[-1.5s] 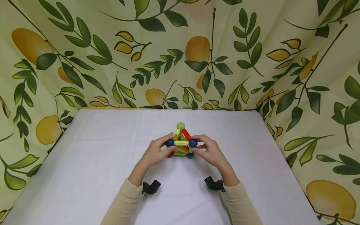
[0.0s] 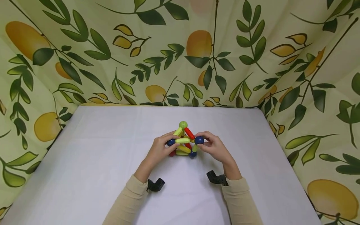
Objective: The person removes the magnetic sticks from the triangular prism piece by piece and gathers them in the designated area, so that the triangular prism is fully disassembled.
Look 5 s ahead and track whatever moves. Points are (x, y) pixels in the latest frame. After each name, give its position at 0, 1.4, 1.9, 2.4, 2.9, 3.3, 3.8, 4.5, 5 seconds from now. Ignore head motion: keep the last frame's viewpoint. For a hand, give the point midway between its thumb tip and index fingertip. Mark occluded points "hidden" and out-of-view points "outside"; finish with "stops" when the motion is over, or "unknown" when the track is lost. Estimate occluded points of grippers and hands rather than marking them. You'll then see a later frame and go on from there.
blue magnetic ball: (200, 140) (204, 128) stops
short light green magnetic stick: (183, 141) (183, 141) (183, 141) (183, 141) (183, 141) (183, 142) (183, 142) (191, 137) (215, 132)
right hand: (198, 142) (205, 128) (205, 128) (208, 129) (192, 141) (188, 143) (187, 143) (197, 139) (221, 133)

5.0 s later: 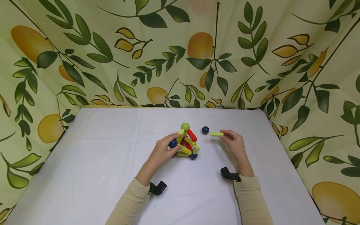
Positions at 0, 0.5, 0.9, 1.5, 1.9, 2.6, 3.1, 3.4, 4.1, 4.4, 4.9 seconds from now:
short red magnetic stick: (192, 136) (192, 136) (192, 136) (192, 136) (192, 136) (192, 135) (191, 135) (191, 137) (213, 137) (218, 141) (218, 142)
right hand: (223, 134) (223, 137) (224, 137) (217, 133) (204, 137) (195, 139) (194, 137) (194, 138) (217, 138) (222, 141) (224, 142)

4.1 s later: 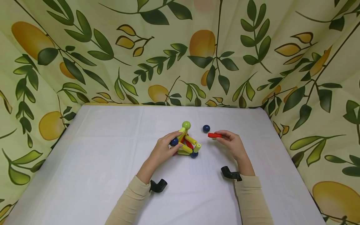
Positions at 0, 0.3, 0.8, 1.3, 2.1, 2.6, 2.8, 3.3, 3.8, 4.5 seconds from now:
short red magnetic stick: (214, 136) (219, 140) stops
short light green magnetic stick: (197, 148) (197, 148) (197, 148) (197, 148) (197, 148) (197, 148) (198, 148) (203, 144) (220, 144) (221, 144)
right hand: (218, 136) (223, 140) (225, 141) (227, 139) (203, 143) (199, 148) (200, 148) (208, 144) (226, 143) (228, 145)

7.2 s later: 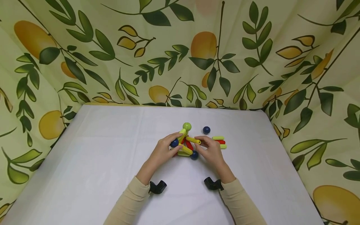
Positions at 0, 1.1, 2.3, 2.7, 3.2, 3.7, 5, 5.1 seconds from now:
magnetic stick-and-ball prism: (185, 146) (185, 145) (185, 146) (184, 146) (177, 150) stops
long yellow magnetic stick: (193, 140) (230, 134) (238, 139) stops
green magnetic ball: (187, 126) (187, 126) (187, 126) (187, 127) (188, 135) (189, 141) stops
short light green magnetic stick: hidden (187, 134) (187, 134) (186, 134) (187, 142) (188, 147) stops
short light green magnetic stick: (183, 133) (183, 133) (183, 133) (180, 135) (177, 137) stops
left hand: (185, 142) (185, 142) (185, 142) (181, 141) (175, 142) stops
right hand: (197, 143) (240, 134) (252, 138) (255, 137) (216, 134) (188, 142) stops

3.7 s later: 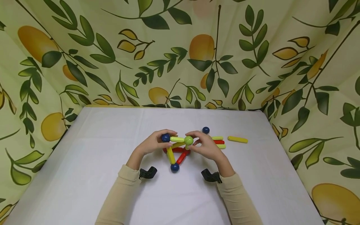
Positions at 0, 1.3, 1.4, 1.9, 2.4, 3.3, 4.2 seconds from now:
green magnetic ball: (188, 141) (189, 140) (189, 140) (197, 136) (195, 136) stops
right hand: (188, 142) (187, 142) (188, 142) (195, 136) (194, 136) (193, 134) (192, 141)

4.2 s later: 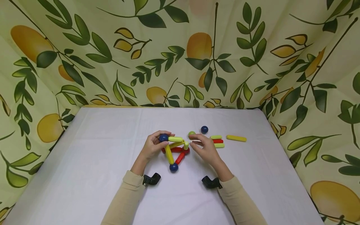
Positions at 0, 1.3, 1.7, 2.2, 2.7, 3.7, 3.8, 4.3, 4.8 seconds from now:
short light green magnetic stick: (186, 146) (193, 145) (213, 149) (219, 151) stops
short light green magnetic stick: (175, 139) (175, 139) (175, 139) (175, 139) (175, 139) (175, 139) (175, 139) (176, 139) (186, 131)
right hand: (191, 141) (197, 144) (218, 149) (226, 151) (228, 151) (190, 143) (186, 143) (179, 140) (188, 133)

